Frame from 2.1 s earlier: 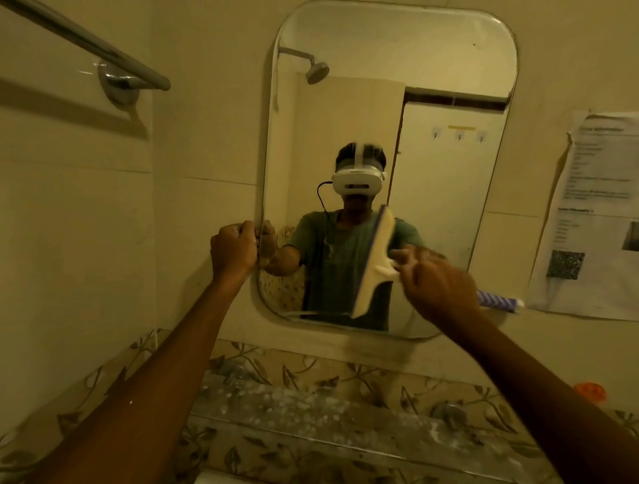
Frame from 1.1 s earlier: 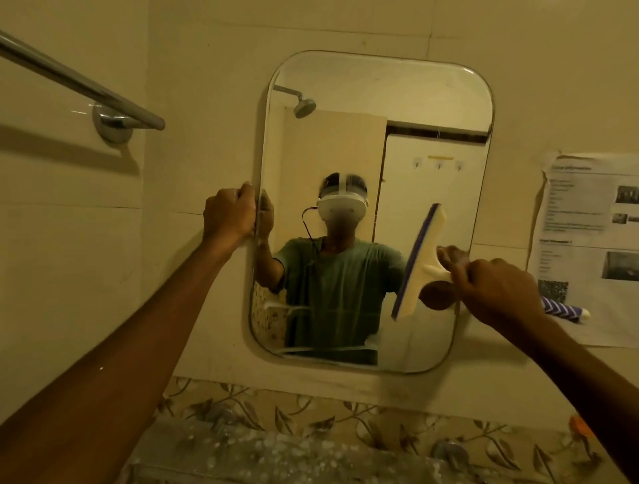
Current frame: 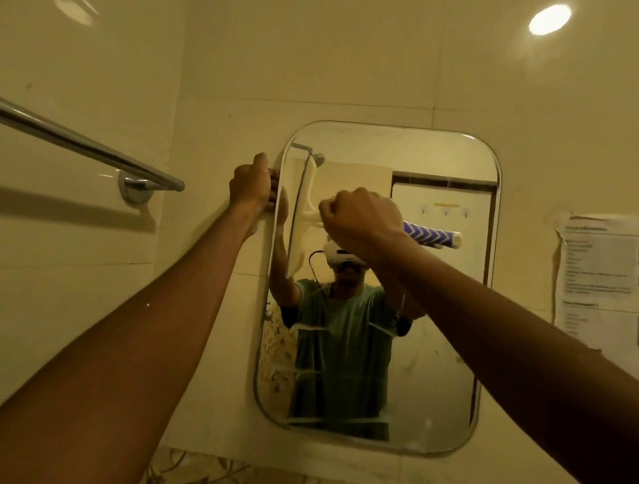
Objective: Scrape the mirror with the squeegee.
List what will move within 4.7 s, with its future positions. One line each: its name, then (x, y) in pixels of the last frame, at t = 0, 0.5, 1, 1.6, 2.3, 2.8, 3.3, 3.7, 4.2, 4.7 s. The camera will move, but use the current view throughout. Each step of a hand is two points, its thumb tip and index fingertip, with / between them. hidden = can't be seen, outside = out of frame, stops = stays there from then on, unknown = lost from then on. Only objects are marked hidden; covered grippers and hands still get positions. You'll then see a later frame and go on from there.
white squeegee with blue striped handle: (321, 218) (425, 225) (377, 173) (419, 152) (466, 176) (466, 152) (474, 182) (459, 266) (455, 234) (396, 178)
left hand: (266, 157)/(285, 180) (264, 159)/(273, 177) (258, 161)/(274, 184) (261, 165)/(274, 187) (264, 163)/(279, 188) (265, 164)/(277, 190) (268, 174)/(275, 198) (268, 176)/(277, 204) (269, 175)/(274, 200) (266, 180)/(272, 209)
right hand: (323, 198)/(337, 223) (423, 218)/(441, 234) (373, 169)/(389, 172) (420, 145)/(423, 154) (465, 164)/(462, 191) (459, 154)/(465, 166) (467, 170)/(465, 203) (442, 279)/(442, 293) (448, 230)/(439, 259) (386, 180)/(391, 203)

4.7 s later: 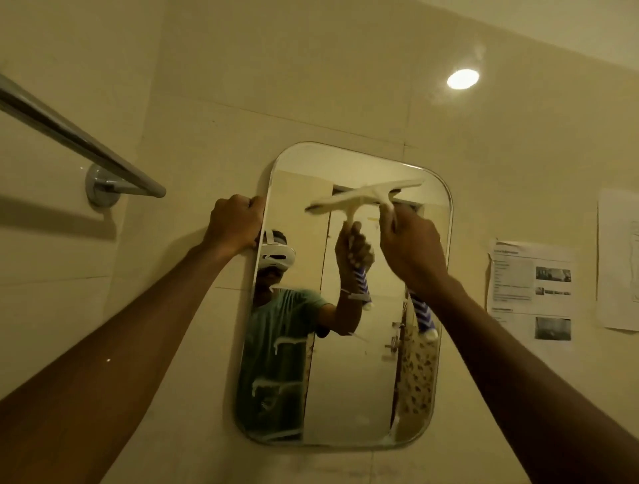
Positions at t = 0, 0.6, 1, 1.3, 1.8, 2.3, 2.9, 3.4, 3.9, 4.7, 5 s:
white squeegee with blue striped handle: (387, 206) (392, 224) (384, 286) (336, 271) (371, 298) (294, 299) (330, 313) (430, 337) (301, 338) (291, 382) (392, 383)
left hand: (255, 193)/(257, 222) (255, 195)/(261, 222) (252, 197)/(255, 225) (251, 200)/(258, 226) (248, 199)/(260, 222) (247, 200)/(258, 221) (254, 203)/(261, 228) (244, 215)/(253, 237) (243, 225)/(254, 252) (237, 252)/(247, 279) (235, 255)/(245, 283)
right hand: (380, 207)/(381, 226) (385, 224)/(381, 242) (369, 306)/(374, 308) (332, 279)/(338, 285) (374, 300)/(369, 283) (295, 286)/(309, 299) (332, 298)/(337, 306) (442, 326)/(456, 352) (305, 325)/(309, 318) (296, 363)/(304, 365) (400, 366)/(409, 391)

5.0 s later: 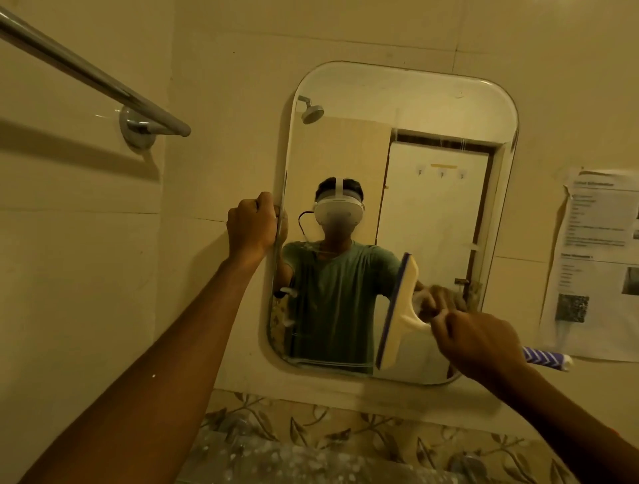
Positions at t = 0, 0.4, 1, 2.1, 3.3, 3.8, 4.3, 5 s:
white squeegee with blue striped handle: (422, 325) (308, 300) (343, 329) (372, 369) (445, 292) (447, 218) (433, 309) (414, 370)
left hand: (260, 192)/(271, 220) (262, 203)/(270, 232) (261, 203)/(272, 229) (256, 232)/(272, 253) (257, 232)/(268, 253) (256, 231)/(269, 251) (256, 231)/(273, 253) (260, 232)/(273, 256)
right hand: (433, 309)/(441, 334) (310, 281)/(323, 289) (352, 313)/(366, 338) (380, 349)/(389, 369) (457, 285)/(457, 313) (439, 224)/(443, 226) (432, 304)/(422, 326) (408, 376)/(410, 376)

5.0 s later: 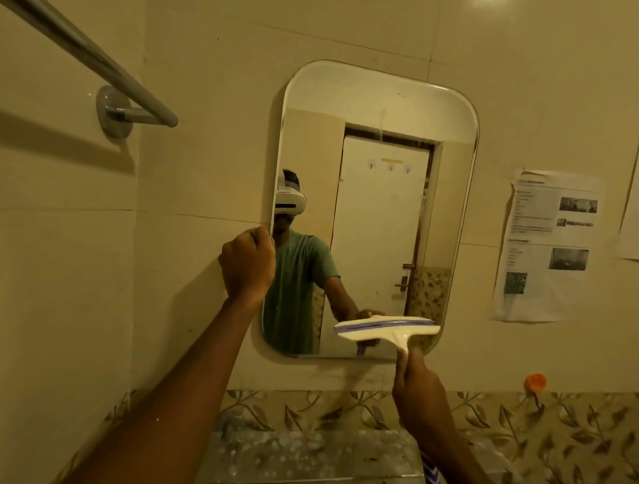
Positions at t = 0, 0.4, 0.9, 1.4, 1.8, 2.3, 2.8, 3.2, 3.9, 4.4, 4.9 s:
white squeegee with blue striped handle: (401, 345) (433, 274) (438, 293) (417, 322) (382, 369) (373, 358) (308, 382) (362, 380) (382, 376) (372, 372) (412, 377)
left hand: (253, 227)/(267, 250) (258, 223)/(267, 247) (264, 218)/(263, 237) (267, 233)/(264, 258) (267, 241)/(265, 264) (264, 257)/(266, 276) (262, 291)/(265, 301) (257, 294)/(258, 306) (257, 313)/(256, 320) stops
right hand: (397, 351)/(397, 352) (432, 273)/(425, 281) (438, 290)/(426, 300) (416, 324)/(405, 337) (382, 371)/(374, 384) (370, 361)/(363, 371) (305, 384)/(318, 382) (360, 382)/(381, 398) (381, 373)/(403, 394) (376, 374)/(378, 370) (418, 371)/(423, 374)

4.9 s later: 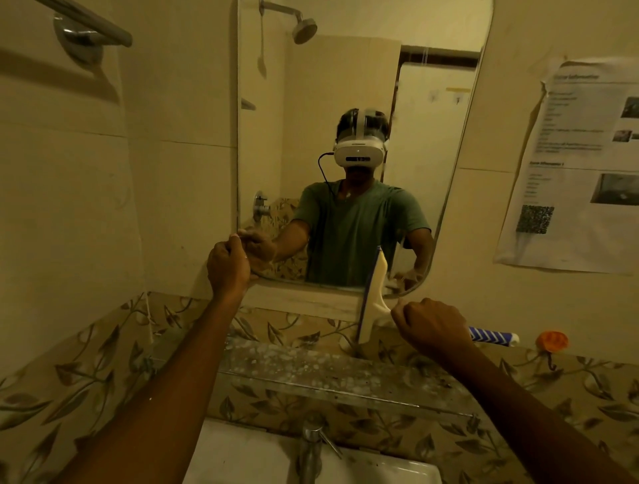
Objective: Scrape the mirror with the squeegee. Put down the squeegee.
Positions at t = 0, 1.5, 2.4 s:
white squeegee with blue striped handle: (388, 313) outside outside
left hand: (231, 231)/(236, 245) outside outside
right hand: (392, 307)/(404, 313) outside outside

